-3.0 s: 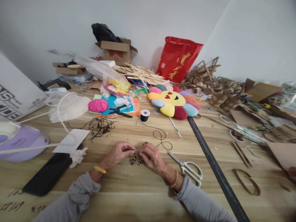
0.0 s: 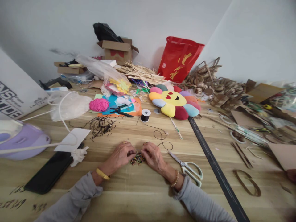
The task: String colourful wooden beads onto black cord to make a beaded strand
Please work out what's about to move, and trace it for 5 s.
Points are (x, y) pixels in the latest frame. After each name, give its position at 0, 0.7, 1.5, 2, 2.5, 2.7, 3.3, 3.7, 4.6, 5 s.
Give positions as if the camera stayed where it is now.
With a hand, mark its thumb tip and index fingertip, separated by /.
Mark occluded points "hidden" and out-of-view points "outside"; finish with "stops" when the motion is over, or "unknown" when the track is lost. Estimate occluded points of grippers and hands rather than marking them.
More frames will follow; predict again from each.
left hand: (135, 153)/(134, 157) (136, 150)/(135, 151) (136, 151)/(136, 151) (138, 153)/(137, 153) (138, 151)/(136, 154) (138, 151)/(136, 154) (138, 152)/(136, 154) (136, 155)/(136, 157) (137, 150)/(136, 150) (136, 151)/(136, 149)

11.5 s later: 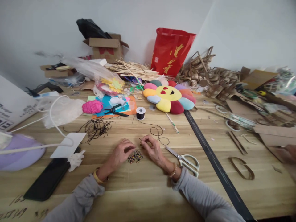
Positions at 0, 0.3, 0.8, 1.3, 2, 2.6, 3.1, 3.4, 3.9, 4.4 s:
right hand: (142, 142)/(143, 144) (144, 140)/(144, 142) (145, 140)/(146, 142) (143, 143)/(143, 145) (140, 147)/(139, 150) (140, 148)/(139, 150) (140, 148)/(139, 150) (139, 148)/(138, 151) (137, 150)/(136, 150) (138, 150)/(137, 146)

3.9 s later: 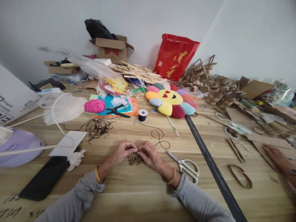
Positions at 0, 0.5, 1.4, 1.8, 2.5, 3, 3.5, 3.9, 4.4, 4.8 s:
right hand: (138, 152)/(138, 152) (139, 152)/(138, 148) (143, 146)/(142, 149) (143, 146)/(143, 149) (143, 147)/(143, 150) (142, 147)/(141, 150) stops

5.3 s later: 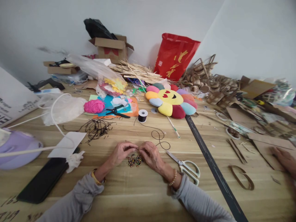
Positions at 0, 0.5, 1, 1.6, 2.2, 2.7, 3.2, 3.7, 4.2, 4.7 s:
black cord strung with wooden beads: (139, 149) (140, 148) (141, 147) (142, 148) (140, 148) (145, 146) stops
left hand: (136, 149)/(138, 149) (136, 149)/(137, 149) (137, 147)/(137, 149) (137, 148)/(136, 150) (136, 147)/(136, 150) (141, 163)/(147, 153) (142, 165)/(146, 166) (142, 162)/(145, 166) (143, 169)/(142, 160) (146, 165)/(145, 158)
right hand: (140, 150)/(139, 153) (140, 150)/(139, 152) (140, 149)/(140, 150) (142, 152)/(140, 149) (142, 148)/(141, 150) (146, 143)/(146, 144) (146, 143)/(147, 143) (145, 144)/(145, 145) stops

